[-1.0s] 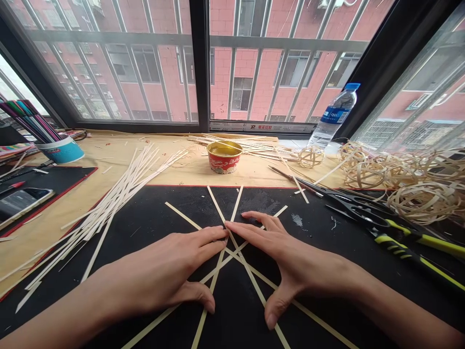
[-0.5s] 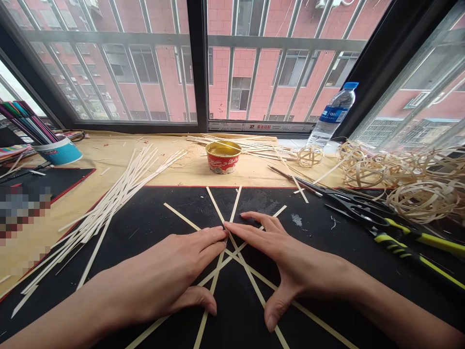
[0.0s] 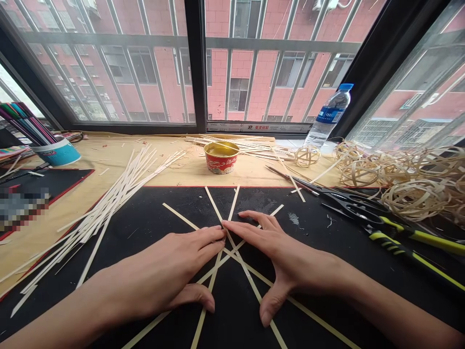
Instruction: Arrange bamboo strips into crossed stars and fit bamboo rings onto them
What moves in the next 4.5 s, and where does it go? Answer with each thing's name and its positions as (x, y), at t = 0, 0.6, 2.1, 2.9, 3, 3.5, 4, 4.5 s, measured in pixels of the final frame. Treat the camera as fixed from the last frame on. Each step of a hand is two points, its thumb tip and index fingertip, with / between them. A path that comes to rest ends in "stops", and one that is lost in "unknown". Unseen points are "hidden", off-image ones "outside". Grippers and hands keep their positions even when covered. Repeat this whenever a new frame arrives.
left hand: (220, 310)/(240, 247) (217, 310)/(230, 249) (220, 313)/(234, 249) (216, 305)/(237, 242) (215, 308)/(235, 240) (210, 311)/(232, 251) (212, 311)/(232, 252) (214, 312)/(232, 248)

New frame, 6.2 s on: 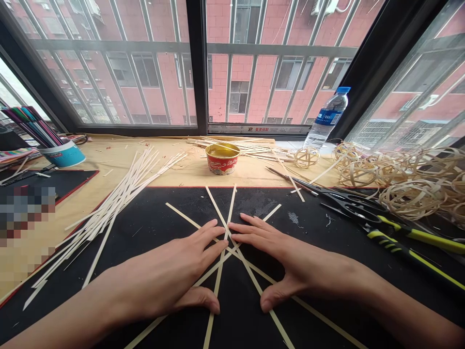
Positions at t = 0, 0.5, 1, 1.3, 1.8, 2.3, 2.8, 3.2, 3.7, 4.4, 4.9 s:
left hand: (224, 314)/(236, 244) (223, 310)/(231, 247) (222, 313)/(230, 249) (224, 315)/(232, 250) (222, 315)/(231, 247) (222, 320)/(229, 252) (223, 324)/(231, 248) (225, 324)/(233, 246) (228, 324)/(233, 245) (220, 314)/(227, 241) (223, 322)/(231, 242)
right hand: (263, 314)/(229, 237) (258, 267)/(263, 259) (271, 281)/(277, 283) (274, 284)/(279, 288) (276, 280)/(284, 288) (277, 283)/(285, 297) (260, 299)/(242, 263) (256, 312)/(230, 246) unknown

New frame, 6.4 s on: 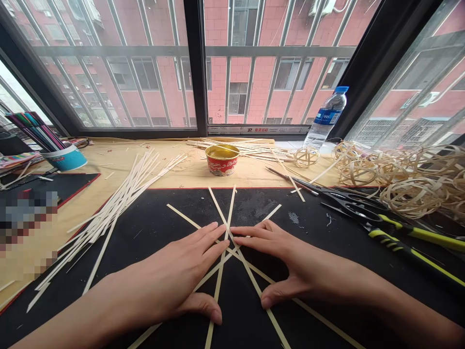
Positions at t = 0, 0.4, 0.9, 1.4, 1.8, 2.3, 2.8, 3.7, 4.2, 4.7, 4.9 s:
thin bamboo strip: (225, 147) (225, 147) (225, 147) (225, 147) (225, 147) (225, 147) (225, 147) (230, 151) (227, 151) (228, 153) (239, 178)
left hand: (223, 320)/(230, 241) (225, 320)/(230, 238) (226, 326)/(231, 241) (228, 255)/(223, 194) (201, 196)/(206, 206) (204, 202)/(206, 206) (221, 252)/(243, 233) (221, 284)/(241, 263) (221, 286)/(240, 264) (225, 268)/(237, 240) (222, 232)/(222, 224)
right hand: (261, 313)/(227, 241) (260, 313)/(227, 239) (260, 321)/(225, 243) (263, 214)/(258, 227) (277, 193)/(284, 216) (275, 197)/(281, 220) (261, 226)/(251, 215) (251, 165)/(252, 159) (251, 170)/(253, 167) (239, 180)/(247, 180) (227, 208)/(240, 208)

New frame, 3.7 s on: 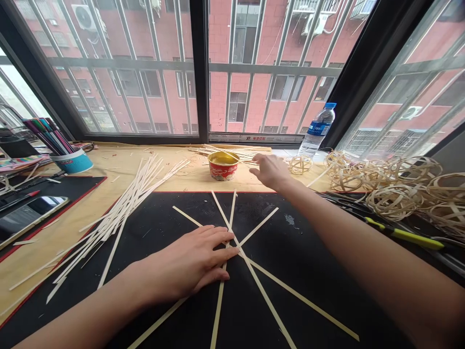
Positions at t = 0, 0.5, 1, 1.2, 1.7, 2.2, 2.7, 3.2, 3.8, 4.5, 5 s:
thin bamboo strip: (232, 157) (230, 158) (232, 160) (244, 182) (251, 187) (251, 190) (252, 184) (254, 178) (266, 176) (243, 163) (214, 158)
left hand: (227, 275)/(245, 257) (228, 276)/(243, 258) (232, 260)/(241, 236) (229, 227)/(228, 221) (236, 240)/(236, 243) (237, 241)/(236, 242) (235, 242)/(233, 244) (236, 243)/(232, 248) (240, 244)/(235, 253) (226, 239)/(231, 232) (223, 238)/(228, 237)
right hand: (252, 170)/(252, 165) (252, 175)/(253, 173) (242, 183)/(249, 184) (234, 206)/(244, 208) (237, 218)/(240, 216) (235, 218)/(238, 215) (235, 218)/(235, 212) (234, 222)/(233, 215) (240, 205)/(245, 211) (237, 176)/(243, 180) (271, 173)/(275, 172)

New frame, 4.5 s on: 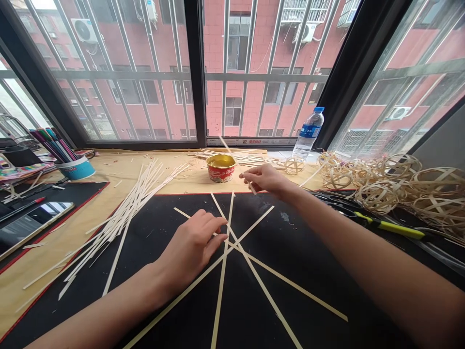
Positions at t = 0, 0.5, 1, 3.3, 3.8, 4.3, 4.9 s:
thin bamboo strip: (238, 165) (211, 161) (211, 161) (211, 161) (211, 161) (216, 163) (247, 164)
long bamboo strip: (282, 184) (282, 184) (277, 176) hidden (238, 131) (216, 163) (240, 155)
left hand: (225, 234)/(229, 228) (221, 233)/(227, 233) (221, 235)/(226, 236) (224, 252)/(226, 253) (217, 224)/(221, 220) (215, 219)/(219, 216) (218, 222)/(221, 217)
right hand: (234, 177)/(240, 181) (266, 174)/(269, 173) (285, 180)/(284, 179) unknown

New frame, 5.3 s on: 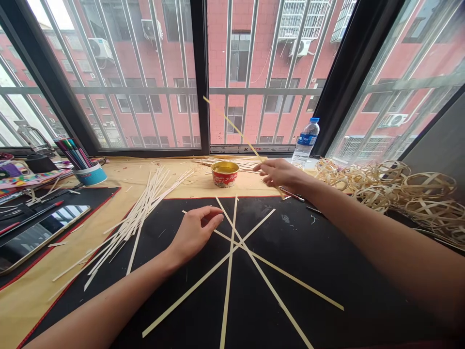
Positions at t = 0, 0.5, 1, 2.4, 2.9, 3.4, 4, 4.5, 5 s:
long bamboo strip: (251, 146) (226, 220) (251, 246) (279, 231) (240, 219) (275, 222) (269, 217) (264, 215) (280, 228)
left hand: (228, 217)/(227, 214) (220, 200)/(220, 201) (222, 201)/(226, 204) (241, 247)/(248, 247) (241, 253)/(250, 251) (242, 253)/(251, 251) (243, 256)/(253, 250) (247, 260)/(252, 248) (250, 270)/(258, 261)
right hand: (256, 172)/(251, 176) (248, 243)/(249, 248) (261, 253)/(267, 261) (278, 235)/(277, 235) (261, 225)/(268, 232) (272, 222)/(264, 220) (266, 215)/(257, 213) (263, 214)/(254, 214) (270, 218)/(265, 216)

